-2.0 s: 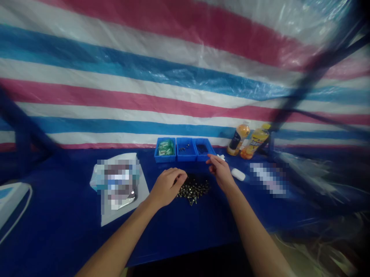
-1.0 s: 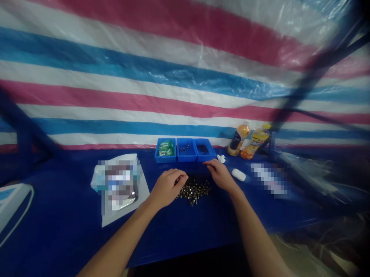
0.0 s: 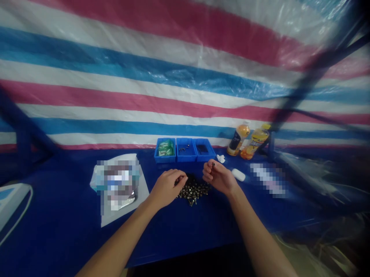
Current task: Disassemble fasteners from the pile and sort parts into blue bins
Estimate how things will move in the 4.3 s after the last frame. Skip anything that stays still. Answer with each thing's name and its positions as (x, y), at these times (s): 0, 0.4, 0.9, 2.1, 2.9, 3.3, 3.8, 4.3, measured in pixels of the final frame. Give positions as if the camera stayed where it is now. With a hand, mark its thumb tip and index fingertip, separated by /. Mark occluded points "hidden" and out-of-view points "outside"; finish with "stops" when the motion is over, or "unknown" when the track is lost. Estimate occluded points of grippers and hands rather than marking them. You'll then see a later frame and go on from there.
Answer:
small metal fastener: (212, 165) (204, 165) hidden hidden hidden hidden hidden hidden
small metal fastener: hidden hidden hidden (195, 162) (207, 161) (207, 155) hidden hidden
left hand: (186, 177)/(188, 179) (186, 178)/(188, 179) (186, 178)/(188, 178) (171, 175)/(178, 172) (177, 174)/(179, 172) stops
right hand: (212, 164)/(211, 169) (204, 163)/(205, 171) (205, 166)/(204, 163) (197, 166)/(193, 162) (207, 159)/(210, 167) (209, 153)/(208, 154) (209, 182)/(204, 180) (208, 180)/(205, 179)

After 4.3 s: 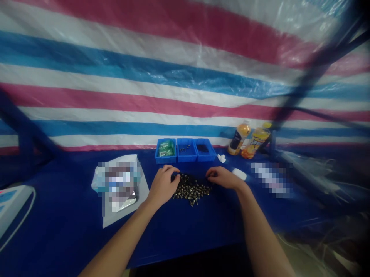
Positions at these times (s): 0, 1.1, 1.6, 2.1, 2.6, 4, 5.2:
small metal fastener: (208, 177) (204, 166) (204, 162) hidden hidden hidden hidden
small metal fastener: hidden hidden hidden hidden (211, 179) (183, 170) hidden
right hand: (210, 179)/(206, 178) (206, 167)/(204, 166) (204, 160)/(203, 166) (213, 182)/(212, 178) (213, 178)/(211, 179) (186, 173)/(183, 171) (199, 175)/(193, 175)

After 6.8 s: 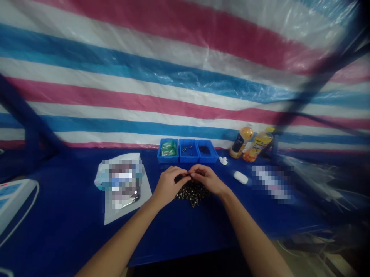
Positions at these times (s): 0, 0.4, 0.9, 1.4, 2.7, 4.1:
small metal fastener: hidden hidden hidden hidden (208, 180) (188, 175)
left hand: (190, 177)/(189, 174) (189, 176)/(189, 174) (191, 179)/(190, 178) (192, 182)/(191, 173) (182, 171)/(187, 174) (188, 175)/(189, 180)
right hand: (193, 175)/(191, 173) (192, 176)/(188, 176) (190, 178)/(186, 178) (190, 177)/(191, 175) (210, 183)/(207, 180) (190, 178)/(188, 175)

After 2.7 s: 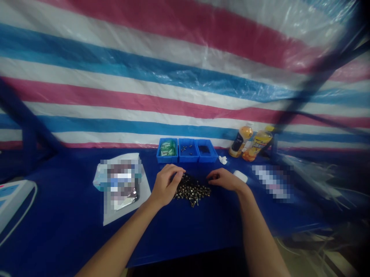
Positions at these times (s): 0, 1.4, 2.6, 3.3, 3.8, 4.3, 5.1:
small metal fastener: (208, 180) (188, 175) (202, 159) hidden hidden hidden hidden
small metal fastener: hidden hidden hidden (185, 171) (185, 170) (186, 171) (193, 156)
left hand: (182, 171)/(186, 173) (187, 175)/(188, 180) (185, 171)/(188, 177) (175, 172)/(178, 171) (184, 175)/(185, 170) stops
right hand: (210, 183)/(207, 180) (190, 178)/(187, 175) (205, 159)/(202, 157) (186, 173)/(184, 173) (186, 169)/(187, 170) (190, 171)/(186, 173) (194, 159)/(193, 163)

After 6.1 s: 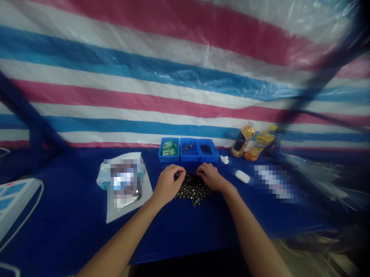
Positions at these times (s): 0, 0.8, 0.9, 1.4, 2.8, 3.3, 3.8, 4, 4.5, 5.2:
small metal fastener: (197, 173) (189, 173) (190, 172) (203, 163) hidden hidden hidden hidden hidden hidden
small metal fastener: hidden hidden hidden hidden hidden (191, 173) (191, 173) (191, 174) (209, 164) hidden
right hand: (199, 173)/(197, 175) (191, 171)/(191, 174) (191, 171)/(192, 177) (205, 162)/(205, 167) (211, 170)/(205, 169) (195, 174)/(196, 175) (192, 170)/(193, 177) (192, 170)/(193, 178) (208, 164)/(205, 166) (204, 171)/(201, 169)

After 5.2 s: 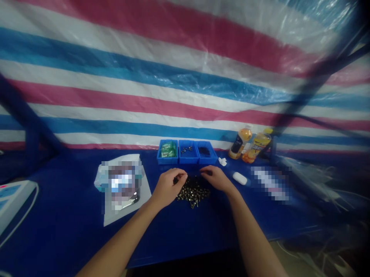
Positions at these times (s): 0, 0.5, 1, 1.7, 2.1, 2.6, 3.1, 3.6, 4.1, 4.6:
small metal fastener: hidden (195, 177) (188, 175) (187, 176) (187, 175) (187, 175) (199, 168) hidden hidden hidden
right hand: (202, 173)/(200, 171) (197, 177)/(195, 175) (190, 177)/(186, 175) (188, 177)/(186, 176) (187, 177)/(186, 177) (188, 177)/(186, 176) (200, 163)/(203, 174) (201, 169)/(200, 170) (202, 183)/(199, 181) (202, 178)/(200, 180)

